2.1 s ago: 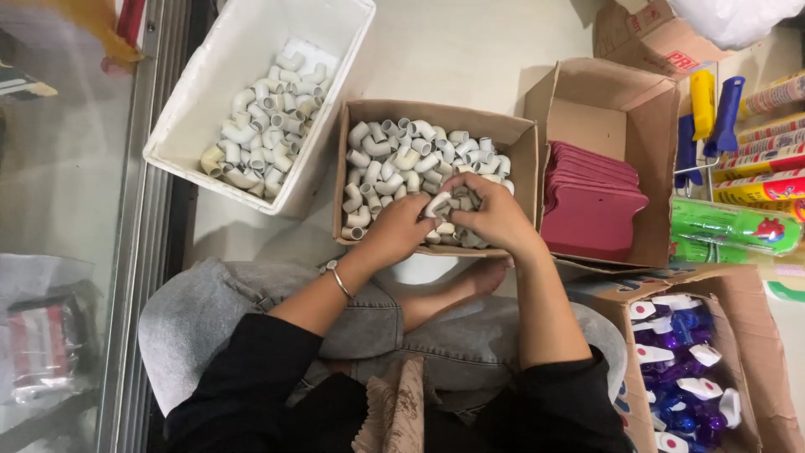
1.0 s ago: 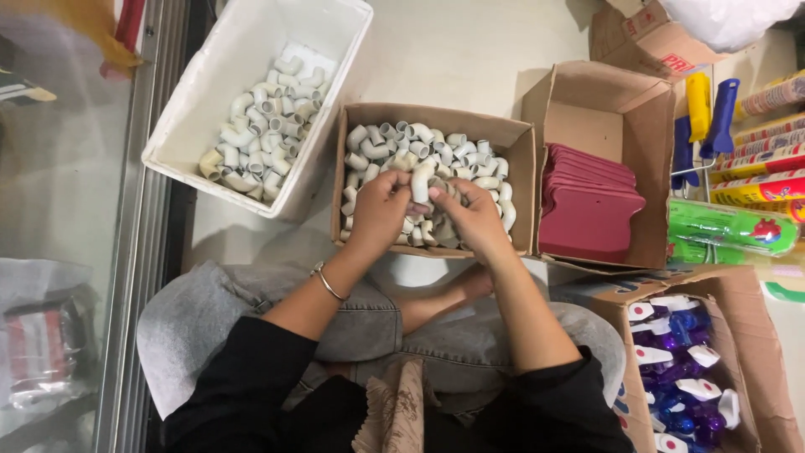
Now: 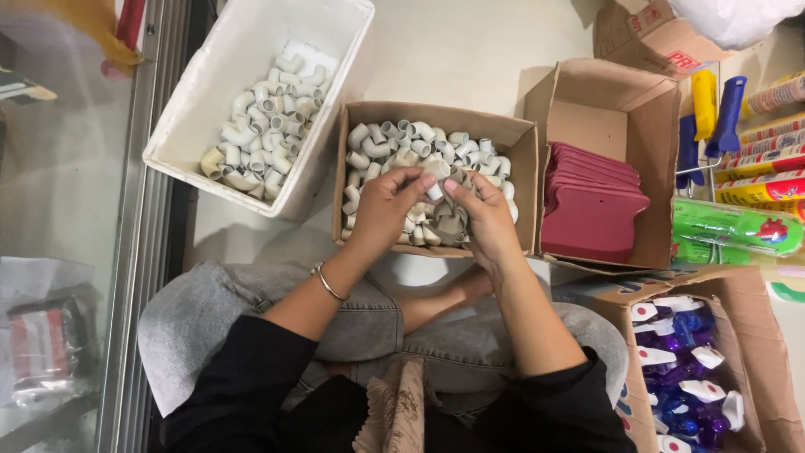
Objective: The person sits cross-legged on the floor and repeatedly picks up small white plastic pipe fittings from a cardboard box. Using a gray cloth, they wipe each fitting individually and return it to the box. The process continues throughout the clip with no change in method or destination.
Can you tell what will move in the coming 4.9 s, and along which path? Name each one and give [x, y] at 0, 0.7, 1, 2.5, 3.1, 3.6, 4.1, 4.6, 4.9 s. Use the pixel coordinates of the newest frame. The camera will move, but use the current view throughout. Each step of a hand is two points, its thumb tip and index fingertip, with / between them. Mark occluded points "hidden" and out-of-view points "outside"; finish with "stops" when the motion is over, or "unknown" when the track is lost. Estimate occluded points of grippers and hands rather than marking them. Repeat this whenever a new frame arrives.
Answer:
gray cloth: [449, 218] [464, 208] [460, 183] [469, 209] [462, 196] [440, 224] [445, 214] [459, 192] [450, 198]
white plastic elbow fitting: [434, 181] [439, 204] [422, 197] [438, 210] [442, 195] [430, 180] [431, 182] [424, 183] [434, 198]
left hand: [434, 178]/[432, 170] [437, 190]/[437, 201] [420, 179]/[424, 186] [437, 191]/[439, 202] [454, 198]/[447, 184] [432, 170]/[421, 159] [429, 176]/[430, 164] [422, 171]/[427, 167] [447, 206]/[423, 165]
right hand: [448, 185]/[448, 182] [438, 206]/[443, 173] [431, 199]/[431, 177] [445, 201]/[452, 182] [468, 174]/[470, 155] [434, 197]/[427, 190] [433, 190]/[435, 181] [430, 193]/[444, 188] [438, 183]/[434, 183]

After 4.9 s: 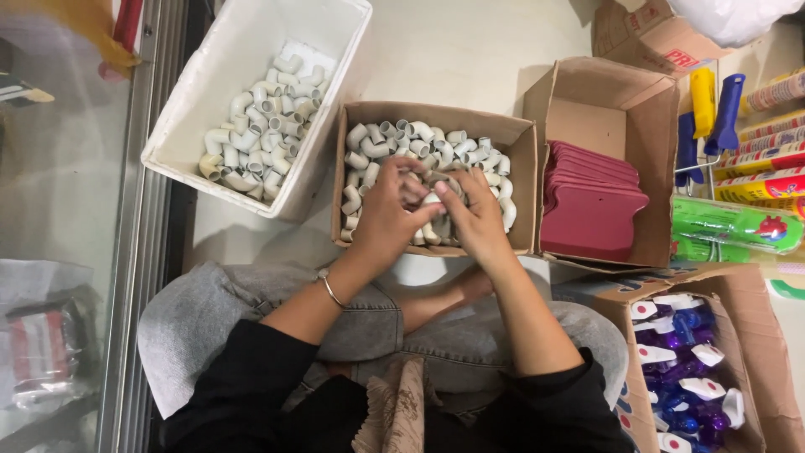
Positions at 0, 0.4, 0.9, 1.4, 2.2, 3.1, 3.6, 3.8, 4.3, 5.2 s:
gray cloth: [449, 199] [465, 203] [479, 187] [447, 196] [451, 165] [446, 203] [444, 211] [452, 204] [479, 189] [450, 198]
white plastic elbow fitting: [433, 199] [451, 212] [287, 116] hidden hidden hidden hidden hidden hidden hidden
white plastic elbow fitting: hidden hidden hidden hidden [425, 182] [435, 171] [440, 169] [444, 171] [441, 181] [423, 173]
left hand: [445, 207]/[421, 166] [457, 223]/[457, 204] [289, 117]/[316, 105] [273, 119]/[301, 109] [428, 195]/[423, 180] [442, 186]/[430, 170] [435, 177]/[428, 156] [434, 178]/[431, 164] [431, 180]/[447, 168] [419, 179]/[415, 179]
right hand: [436, 184]/[432, 184] [451, 187]/[458, 208] [457, 195]/[470, 182] [436, 213]/[448, 198] [442, 172]/[438, 157] [427, 192]/[444, 179] [436, 182]/[442, 170] [436, 186]/[449, 178] [444, 192]/[460, 189] [429, 191]/[446, 189]

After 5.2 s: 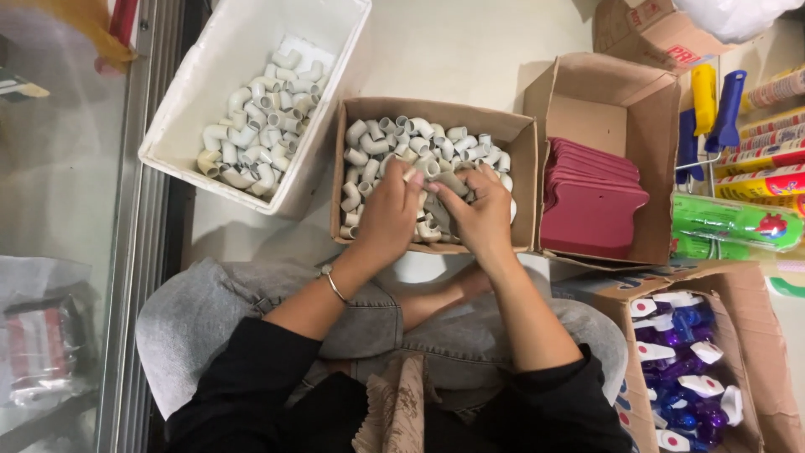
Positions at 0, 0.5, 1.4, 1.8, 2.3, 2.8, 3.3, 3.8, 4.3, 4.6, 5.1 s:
gray cloth: [450, 195] [444, 208] [431, 187] [447, 207] [462, 183] [457, 199] [453, 174] [445, 182] [451, 184] [448, 169] [448, 173]
white plastic elbow fitting: hidden hidden [403, 157] [442, 163] [435, 166] [440, 175] [411, 172] hidden hidden hidden hidden
left hand: [419, 176]/[415, 176] [358, 134]/[342, 114] [393, 154]/[397, 162] [440, 178]/[429, 155] [431, 172]/[437, 160] [441, 186]/[434, 164] [418, 185]/[415, 162] [301, 134]/[285, 104] [381, 192]/[382, 185] [424, 179]/[424, 179] [410, 165]/[421, 176]
right hand: [429, 188]/[446, 187] [425, 229]/[445, 214] [431, 201]/[417, 191] [449, 180]/[446, 165] [437, 188]/[444, 172] [449, 179]/[456, 180] [442, 203]/[432, 158] [438, 210]/[432, 187] [444, 196]/[441, 171] [429, 185]/[426, 154] [436, 189]/[423, 163]

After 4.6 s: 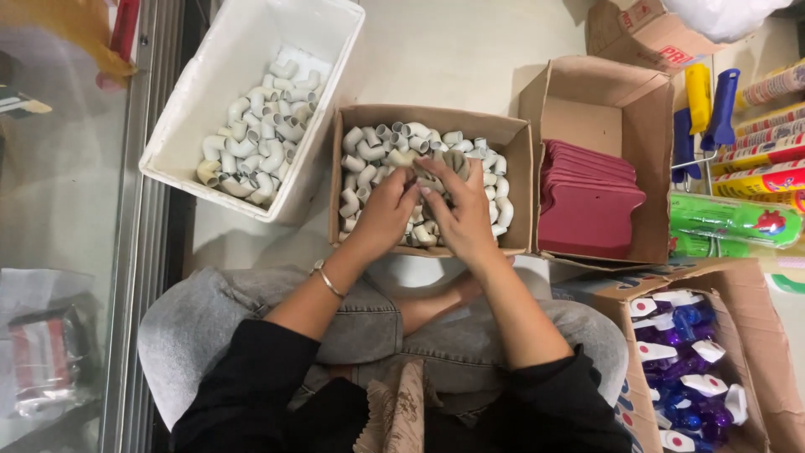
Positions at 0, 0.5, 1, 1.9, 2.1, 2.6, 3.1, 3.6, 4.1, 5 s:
gray cloth: [443, 172] [443, 176] [459, 188] [451, 217] [457, 191] [458, 200] [456, 197] [453, 187] [414, 217] [436, 193]
white plastic elbow fitting: [415, 180] [414, 187] [431, 184] [440, 174] [436, 170] [445, 194] [427, 160] [307, 110] hidden hidden
left hand: [420, 183]/[420, 183] [406, 169]/[417, 180] [419, 177]/[430, 177] [436, 185]/[426, 156] [438, 186]/[433, 172] [437, 189]/[447, 187] [434, 182]/[415, 162] [321, 123]/[299, 104] [396, 188]/[381, 186] [400, 162]/[407, 167]
right hand: [424, 189]/[421, 158] [432, 192]/[418, 167] [440, 187]/[437, 153] [447, 197]/[443, 188] [427, 195]/[447, 176] [432, 201]/[441, 163] [458, 173]/[467, 173] [435, 191]/[439, 178] [414, 230]/[411, 206] [418, 196]/[411, 177]

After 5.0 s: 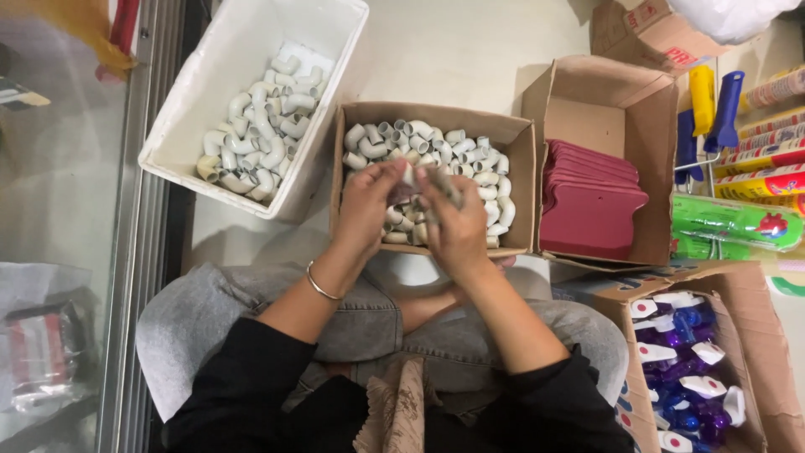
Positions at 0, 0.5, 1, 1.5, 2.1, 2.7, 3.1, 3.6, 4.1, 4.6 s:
gray cloth: [439, 193] [437, 211] [454, 197] [451, 188] [452, 187] [486, 173] [455, 204] [457, 210] [422, 203] [412, 211]
white plastic elbow fitting: [409, 177] [433, 178] [427, 180] [401, 162] hidden hidden [432, 186] [434, 193] hidden hidden
left hand: [403, 161]/[410, 166] [429, 168]/[423, 158] [427, 176]/[423, 175] [378, 148]/[399, 149] [386, 158]/[411, 165] [420, 224]/[424, 214] [439, 198]/[434, 175] [432, 198]/[439, 183] [299, 126]/[281, 95] [395, 182]/[396, 167]
right hand: [421, 195]/[414, 176] [438, 191]/[442, 160] [425, 193]/[441, 177] [430, 187]/[430, 171] [427, 192]/[431, 171] [465, 171]/[475, 148] [448, 194]/[437, 179] [427, 210]/[428, 192] [407, 208]/[408, 202] [399, 221]/[398, 200]

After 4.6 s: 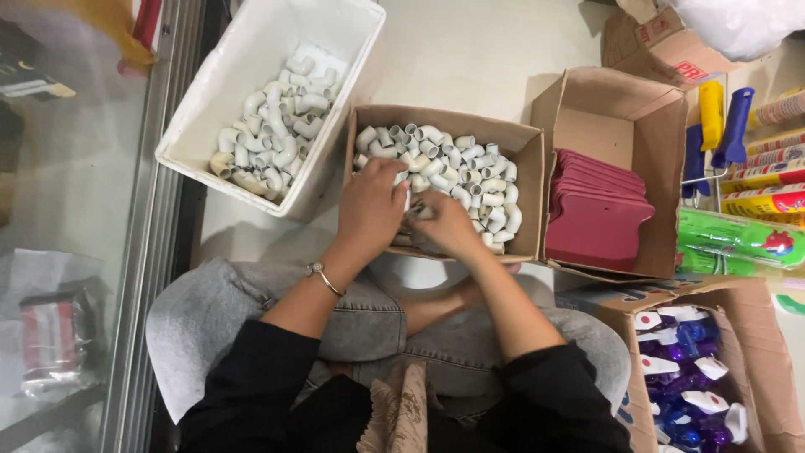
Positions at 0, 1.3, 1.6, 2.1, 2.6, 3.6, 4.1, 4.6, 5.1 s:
gray cloth: [420, 214] [457, 202] [453, 201] [463, 200] [435, 219] [415, 228] [445, 205] [435, 189] [446, 199]
white plastic elbow fitting: [401, 182] [437, 176] [431, 178] [440, 176] [424, 176] hidden hidden hidden hidden
left hand: [405, 185]/[407, 170] [437, 177]/[427, 158] [436, 191]/[421, 176] [430, 183]/[433, 169] [413, 172]/[432, 170] [356, 135]/[339, 115] [411, 173]/[416, 182] [402, 167]/[406, 173] [411, 165]/[414, 162]
right hand: [407, 223]/[407, 202] [430, 195]/[452, 176] [431, 201]/[446, 177] [431, 199]/[452, 182] [421, 215]/[418, 212] [424, 245]/[408, 224] [429, 204]/[431, 182] [412, 197]/[413, 156] [451, 176]/[444, 154]

